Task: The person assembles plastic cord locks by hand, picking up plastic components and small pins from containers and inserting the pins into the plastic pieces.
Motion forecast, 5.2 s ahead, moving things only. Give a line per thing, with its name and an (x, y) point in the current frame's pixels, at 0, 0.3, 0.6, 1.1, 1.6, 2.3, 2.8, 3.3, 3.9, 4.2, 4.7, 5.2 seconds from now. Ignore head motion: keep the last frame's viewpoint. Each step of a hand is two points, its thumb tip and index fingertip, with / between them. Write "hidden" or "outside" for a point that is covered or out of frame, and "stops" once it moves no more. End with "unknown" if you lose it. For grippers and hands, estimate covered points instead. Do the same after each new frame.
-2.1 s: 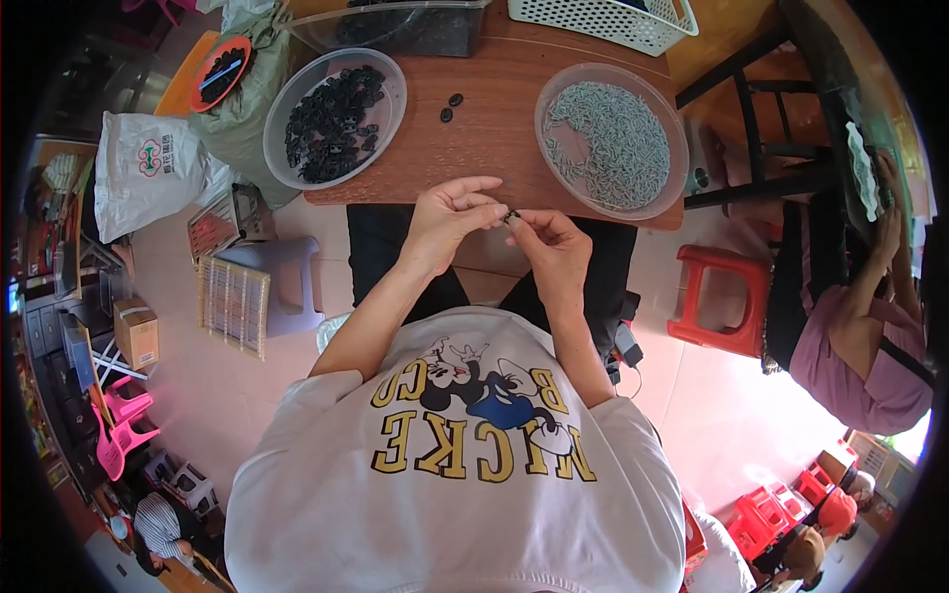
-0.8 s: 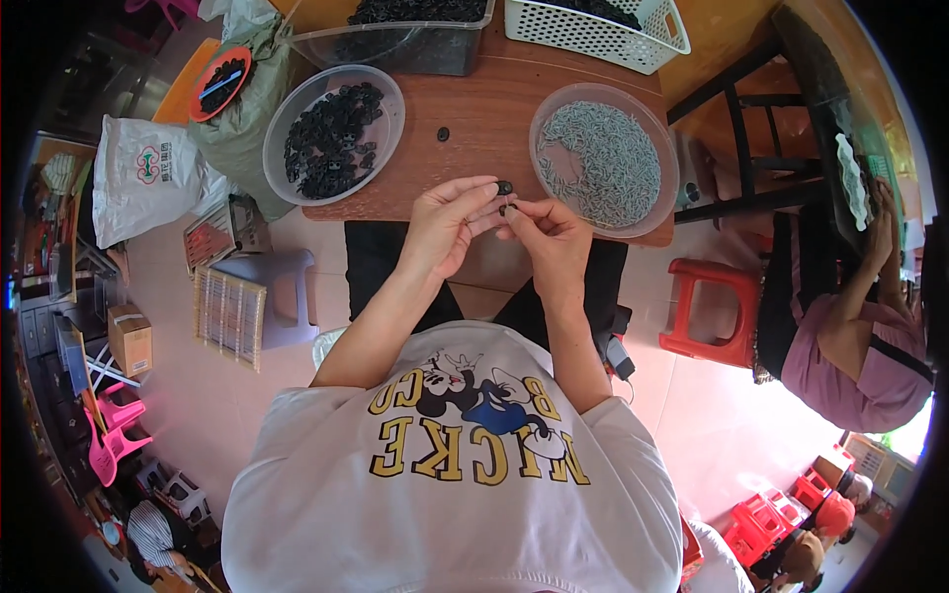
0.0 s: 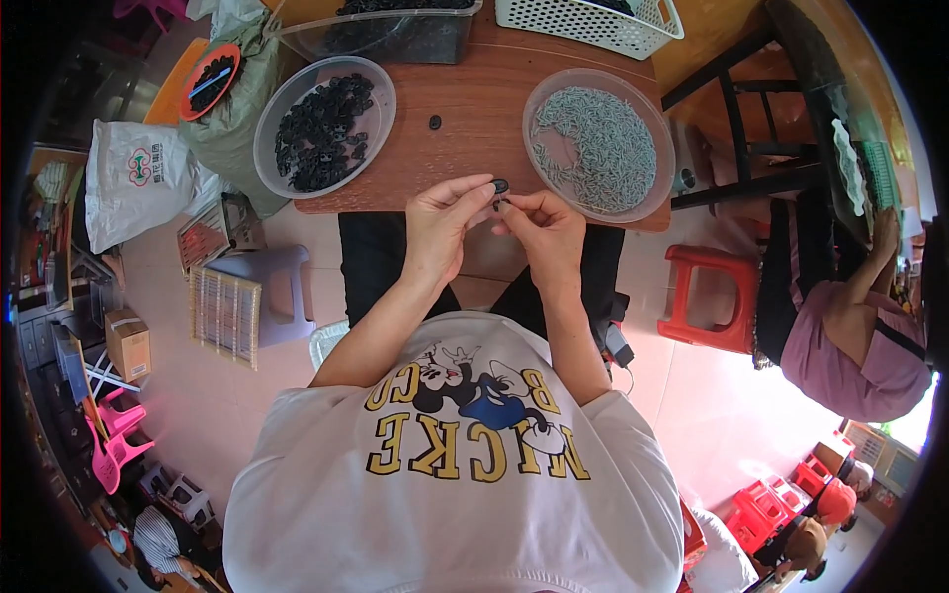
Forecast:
black oval cord lock shell: (500, 185) (500, 189) (500, 192) (494, 199) (486, 202) (521, 175) hidden hidden hidden hidden hidden hidden
left hand: (485, 189)/(488, 177) (487, 195)/(489, 185) (486, 205)/(488, 189) (486, 217)/(488, 190) (476, 218)/(480, 197) (507, 170)/(510, 160) (536, 30)/(532, 11) (308, 162)/(306, 157) (360, 135)/(358, 124) (359, 125)/(358, 114) (481, 212)/(492, 201) (487, 225)/(502, 214)
right hand: (504, 208)/(506, 202) (505, 205)/(507, 199) (504, 207)/(505, 182) (502, 215)/(501, 190) (496, 215)/(492, 194) (518, 216)/(522, 190) (535, 217)/(533, 201) (474, 230)/(469, 218) (472, 236)/(470, 224) (475, 236)/(470, 223) (513, 208)/(501, 200) (514, 212)/(504, 208)

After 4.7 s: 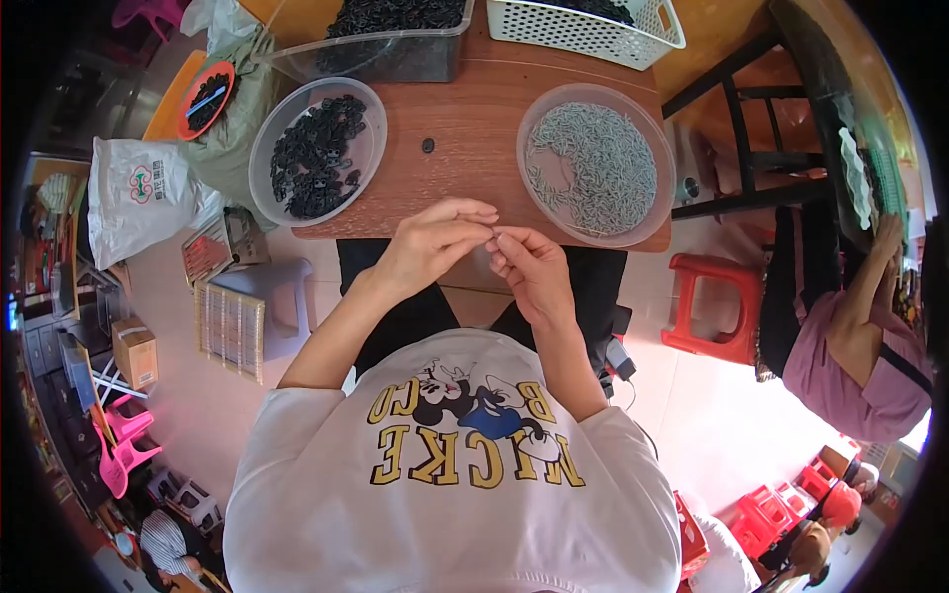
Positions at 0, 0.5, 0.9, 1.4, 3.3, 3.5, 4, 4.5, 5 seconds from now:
black oval cord lock shell: (427, 145) (427, 145) (427, 145) (427, 145) (427, 145) (427, 145) (427, 145) (427, 145) (442, 159)
small black cord lock plunger: (494, 234) (500, 237) (503, 238) (538, 247) (518, 232) (515, 235) (516, 238) (505, 233) (499, 236)
left hand: (475, 242)/(486, 231) (481, 255)/(495, 245) (496, 247)/(498, 241) (531, 161)/(535, 153) (490, 225)/(493, 213) (492, 229)/(494, 216) (495, 232)/(496, 221) (477, 214)/(481, 203) (436, 148)/(434, 133)
right hand: (508, 236)/(496, 227) (508, 240)/(498, 235) (510, 247)/(506, 238) (547, 252)/(545, 243) (519, 244)/(523, 230) (516, 246)/(520, 234) (517, 247)/(521, 238) (507, 241)/(509, 233) (500, 245)/(502, 236)

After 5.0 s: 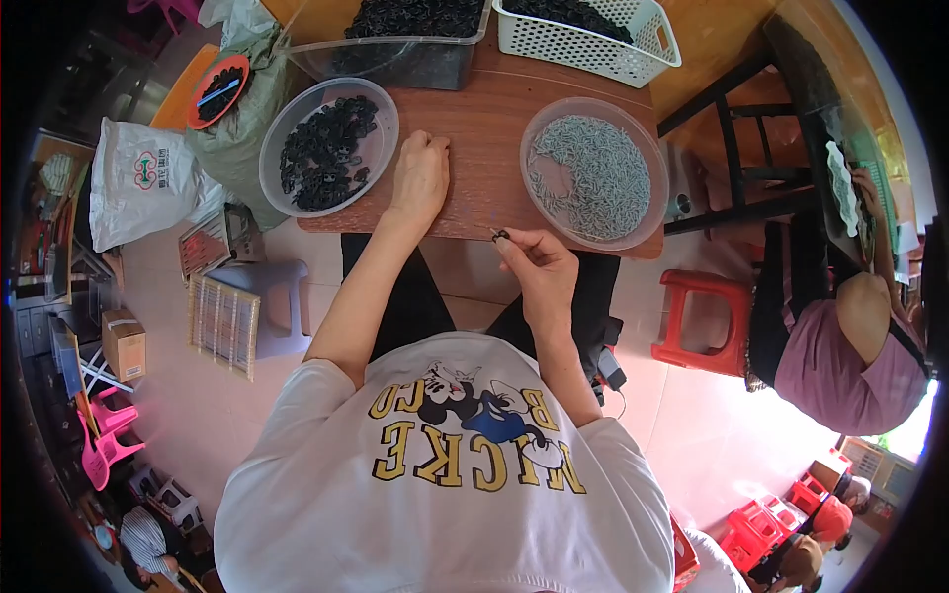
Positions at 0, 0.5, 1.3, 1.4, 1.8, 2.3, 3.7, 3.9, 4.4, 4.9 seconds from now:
black oval cord lock shell: (451, 161) (466, 176) (466, 178) (466, 184) (468, 194) (466, 198) (455, 198) (443, 186) (419, 192) (439, 200)
small black cord lock plunger: (501, 234) (504, 213) hidden hidden hidden hidden hidden (426, 194) stops
small silver spring pin: (494, 231) (497, 209) hidden hidden hidden hidden hidden hidden hidden hidden
left hand: (443, 151)/(442, 137) (460, 182)/(465, 167) (450, 180)/(457, 168) (450, 188)/(459, 175) (456, 200)/(461, 185) (458, 204)/(461, 190) (447, 205)/(450, 192) (438, 196)/(441, 182) (409, 197)/(415, 184) (426, 207)/(434, 193)
right hand: (502, 242)/(504, 234) (505, 224)/(507, 206) (493, 215)/(490, 205) (492, 206)/(490, 198) (485, 203)/(485, 197) (482, 203)/(485, 198) (471, 206)/(474, 201) (477, 203)/(479, 199) (489, 186)/(489, 177) (463, 214)/(464, 205)

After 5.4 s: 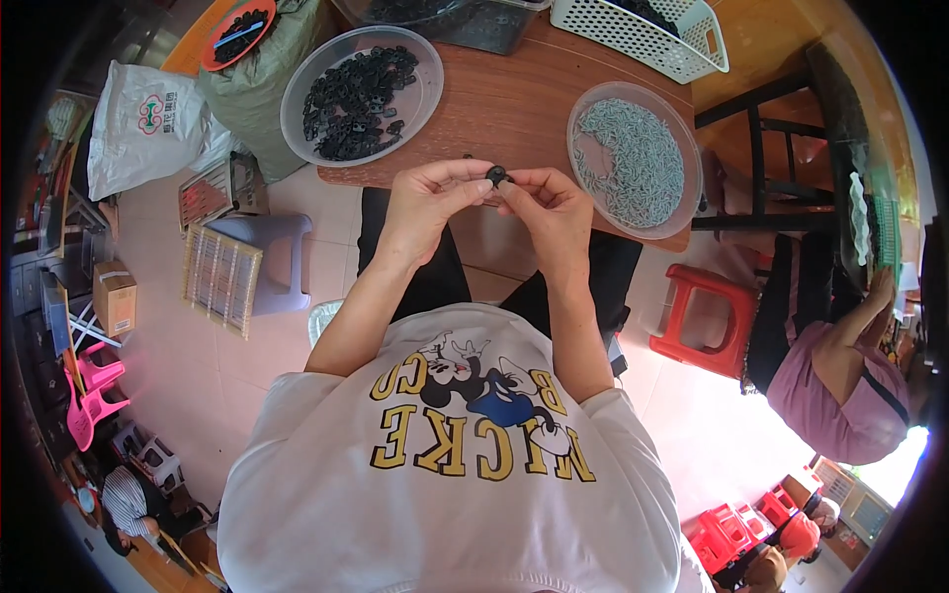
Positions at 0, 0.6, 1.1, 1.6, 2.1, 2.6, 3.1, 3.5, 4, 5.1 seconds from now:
black oval cord lock shell: (495, 175) (477, 159) (478, 174) (484, 178) (487, 179) (487, 179) (495, 180) (498, 178) (498, 181) (518, 187)
left hand: (482, 183)/(489, 164) (469, 167)/(475, 157) (470, 172)/(475, 162) (470, 177)/(482, 163) (475, 177)/(486, 163) (477, 177)/(486, 163) (484, 178)/(491, 167) (484, 182)/(494, 167) (488, 200)/(494, 174) (505, 203)/(512, 176)
right hand: (505, 185)/(508, 177) (507, 189)/(511, 184) (507, 188)/(510, 181) (503, 190)/(505, 185) (504, 190)/(508, 185) (504, 189)/(508, 186) (503, 187)/(505, 182) (501, 189)/(503, 176) (502, 195)/(503, 168) (518, 203)/(522, 176)

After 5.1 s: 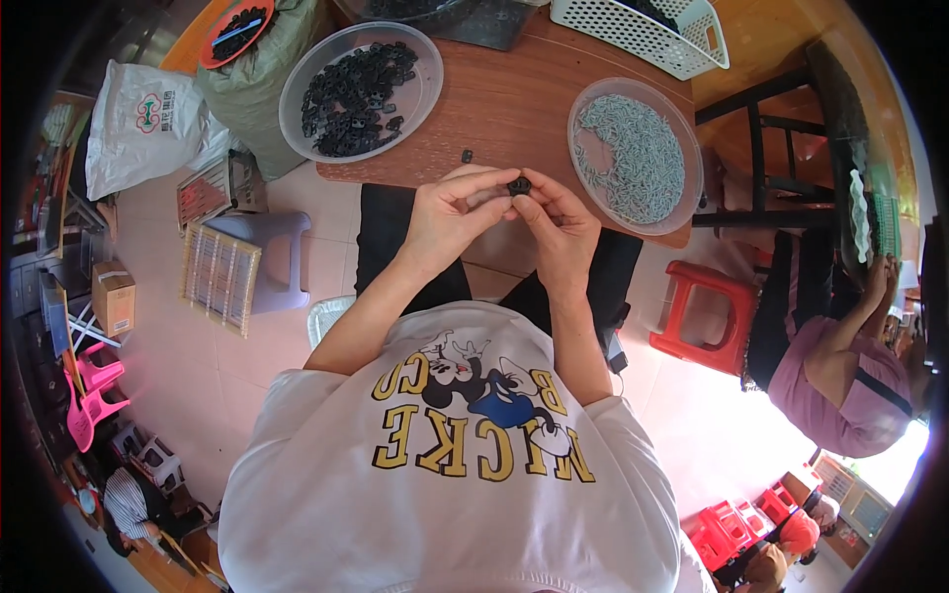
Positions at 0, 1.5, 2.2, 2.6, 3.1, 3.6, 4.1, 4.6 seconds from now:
handful of black cord lock shells: hidden hidden hidden hidden (494, 8) outside (516, 50) (512, 98)
left hand: (505, 201)/(512, 174) (380, 227)/(386, 215) (533, 128)/(539, 122) outside (490, 38)/(493, 29) outside (529, 44)/(534, 31) (517, 110)/(519, 95)
right hand: (519, 201)/(522, 174) (477, 163)/(473, 152) (531, 273)/(527, 272) (518, 270)/(516, 267) stops

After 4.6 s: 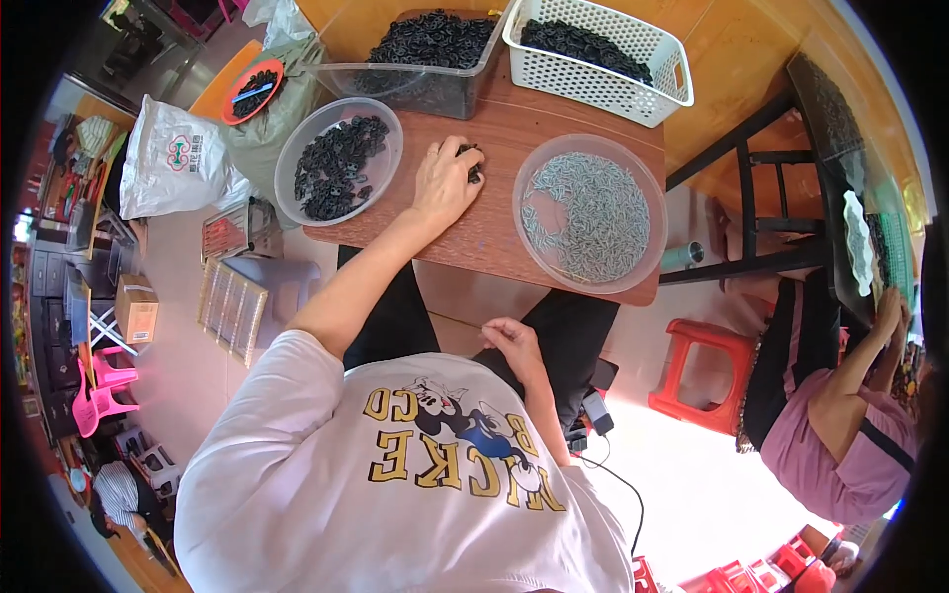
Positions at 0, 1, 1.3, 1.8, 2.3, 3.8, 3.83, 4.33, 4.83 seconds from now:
handful of black cord lock shells: hidden hidden hidden (432, 59) (401, 6) hidden hidden hidden hidden
left hand: (477, 176)/(478, 160) (443, 27)/(452, 7) (432, 65)/(405, 34) (442, 55)/(440, 52) outside (473, 151)/(488, 124) (470, 150)/(487, 124) (536, 193)/(534, 184) (536, 191)/(540, 185)

